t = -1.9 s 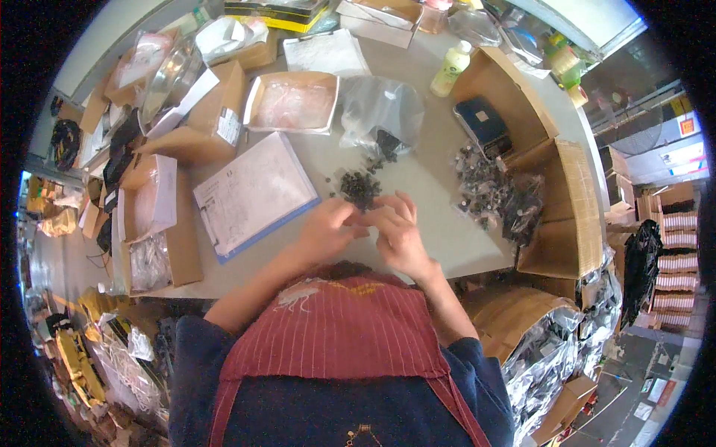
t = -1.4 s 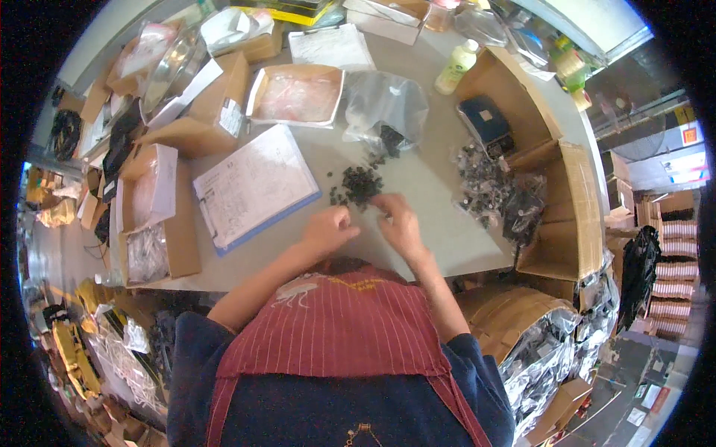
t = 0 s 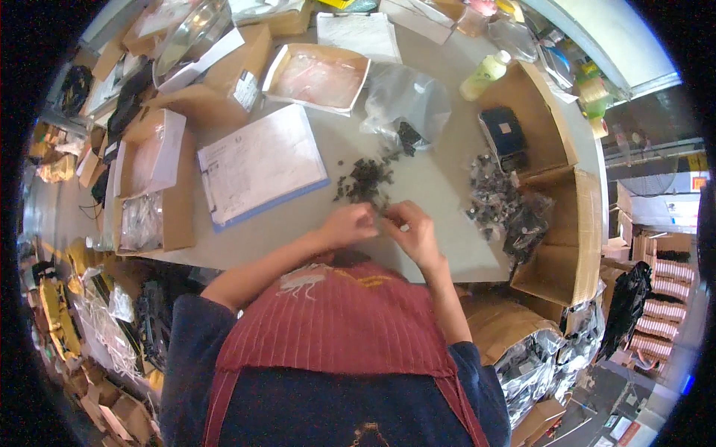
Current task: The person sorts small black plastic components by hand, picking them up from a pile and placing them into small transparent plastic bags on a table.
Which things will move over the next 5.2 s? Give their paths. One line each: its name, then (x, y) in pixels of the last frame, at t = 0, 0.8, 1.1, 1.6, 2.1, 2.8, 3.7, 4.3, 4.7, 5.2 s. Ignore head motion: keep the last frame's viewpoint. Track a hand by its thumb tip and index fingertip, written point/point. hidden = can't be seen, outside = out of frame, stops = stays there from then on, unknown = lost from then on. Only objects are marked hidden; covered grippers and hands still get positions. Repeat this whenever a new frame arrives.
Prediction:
small clear plastic bag: (371, 222) (369, 222) (370, 221) (368, 222) (368, 222) (356, 217) (364, 220) (358, 223) (366, 215) (367, 215)
left hand: (376, 235)/(369, 222) (377, 233)/(366, 225) (378, 231)/(368, 224) (378, 232)/(365, 226) (376, 231)/(363, 225) (357, 229)/(360, 219) (369, 232)/(360, 225) (365, 237)/(371, 215) (363, 218)/(364, 211) (363, 216)/(360, 213)
right hand: (389, 223)/(391, 212) (394, 216)/(396, 209) (388, 221)/(381, 206) (400, 217)/(394, 209) (393, 266)/(385, 251) (372, 237)/(365, 224) (380, 213)/(382, 201) (374, 228)/(364, 216) (375, 223)/(374, 216) (374, 218)/(375, 218)

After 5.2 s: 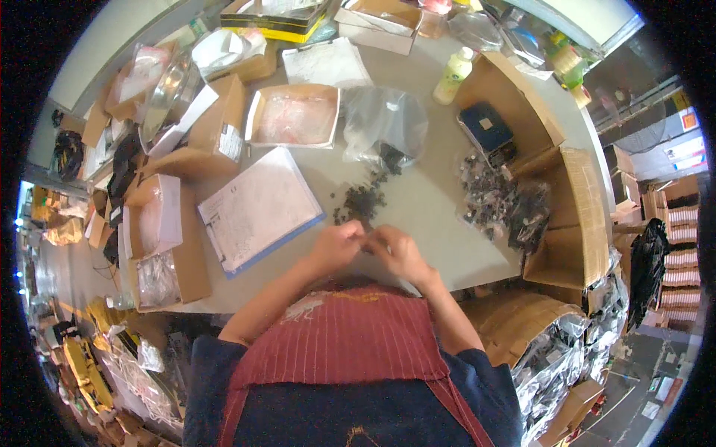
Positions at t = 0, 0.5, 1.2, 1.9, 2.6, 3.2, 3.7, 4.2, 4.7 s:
small clear plastic bag: (367, 240) (418, 201) hidden hidden hidden hidden hidden hidden hidden
small clear plastic bag: hidden hidden (363, 159) (368, 227) (370, 236) (362, 234) (365, 249) (367, 253) (373, 242)
left hand: (363, 242)/(360, 240) (364, 167)/(364, 162) (350, 156)/(352, 150) (363, 224)/(364, 220) (371, 231)/(362, 233) (366, 237)/(357, 221) (379, 264)/(368, 251) (378, 266)/(366, 259) (385, 252)/(373, 246)
right hand: (374, 242)/(374, 242) (429, 207)/(428, 210) (396, 185)/(390, 182) (375, 226)/(377, 222) (383, 239)/(381, 237) (388, 251)/(368, 236) (389, 215)/(379, 195) (404, 231)/(399, 215) (404, 229)/(402, 220)

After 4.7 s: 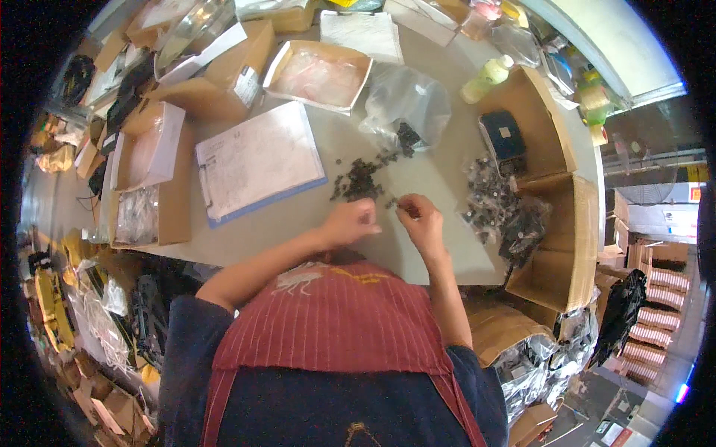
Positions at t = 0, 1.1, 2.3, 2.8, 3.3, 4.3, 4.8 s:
left hand: (378, 231)/(368, 222) (382, 230)/(370, 224) (380, 233)/(370, 225) (374, 230)/(375, 213) (363, 215)/(362, 210) (333, 95)/(328, 89) (328, 89)/(332, 88)
right hand: (403, 212)/(403, 203) (385, 218)/(383, 206) (394, 198)/(390, 189) (375, 224)/(369, 217) (376, 216)/(379, 212) (418, 194)/(411, 201) (398, 186)/(414, 172)

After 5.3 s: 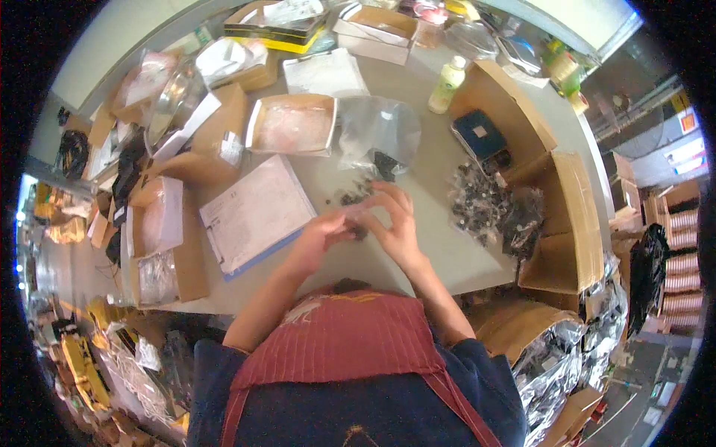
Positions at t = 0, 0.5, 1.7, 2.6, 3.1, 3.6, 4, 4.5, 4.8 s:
small clear plastic bag: (356, 216) (359, 234) (346, 252) (358, 251) (361, 251) (357, 252) (356, 251) (358, 251) (347, 251)
left hand: (342, 214)/(359, 211) (357, 237)/(355, 237) (351, 248)/(343, 242) (368, 255)/(351, 254) (372, 259)/(358, 253) (371, 259)/(355, 259) (371, 259)/(356, 259) (369, 258)/(358, 256) (363, 258)/(349, 260)
right hand: (367, 217)/(373, 200) (364, 234)/(364, 220) (367, 262)/(351, 248) (390, 238)/(388, 226) (376, 244)/(368, 233) (382, 232)/(377, 225) (394, 227)/(391, 222) (379, 237)/(371, 228) (369, 232)/(365, 223)

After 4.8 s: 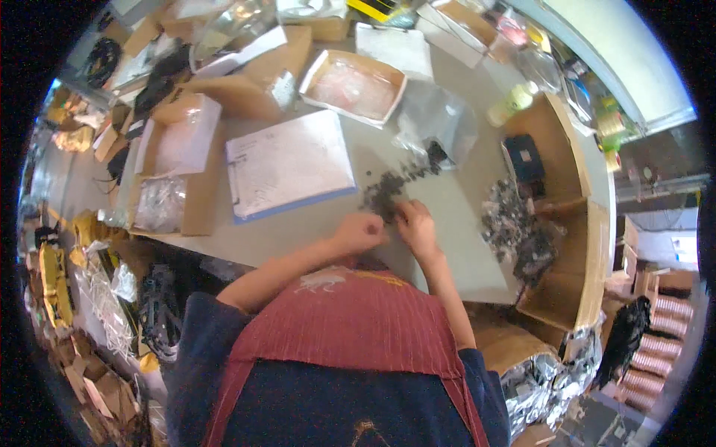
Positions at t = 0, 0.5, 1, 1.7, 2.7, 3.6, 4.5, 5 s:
small clear plastic bag: (375, 229) (395, 219) (380, 225) (379, 233) (381, 234) (395, 223) (416, 210) (415, 210)
left hand: (389, 241)/(374, 239) (401, 234)/(392, 228) (382, 238)/(386, 228) (388, 243)/(377, 238) (388, 243)/(390, 229) (396, 217)/(394, 213) (416, 199)/(414, 200) (413, 200)/(411, 200)
right hand: (402, 217)/(401, 208) (418, 213)/(418, 206) (390, 223)/(392, 212) (411, 228)/(411, 214) (395, 237)/(390, 227) (404, 224)/(405, 218) (436, 213)/(441, 210) (437, 215)/(442, 211)

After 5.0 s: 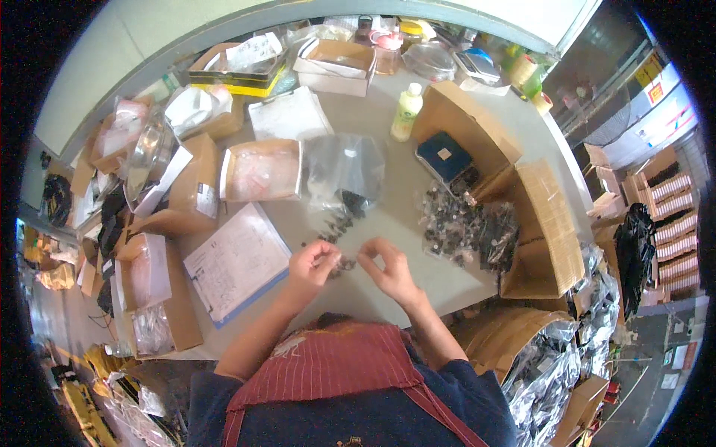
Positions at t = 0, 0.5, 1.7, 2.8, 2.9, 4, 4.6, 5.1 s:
small clear plastic bag: hidden hidden (266, 179) (326, 264) (331, 265) (330, 276) (324, 271) (308, 282)
left hand: (337, 256)/(337, 256) (349, 267)/(351, 265) (276, 186)/(269, 183) (322, 270)/(322, 257) (322, 272)/(326, 260) (335, 285)/(325, 276) (330, 278)/(323, 261) (319, 281)/(305, 284)
right hand: (362, 259)/(365, 254) (361, 269)/(362, 266) (400, 246)/(400, 240) (335, 265)/(334, 248) (336, 266)/(339, 248) (353, 285)/(329, 277) (348, 289)/(328, 276) (335, 278)/(343, 247)

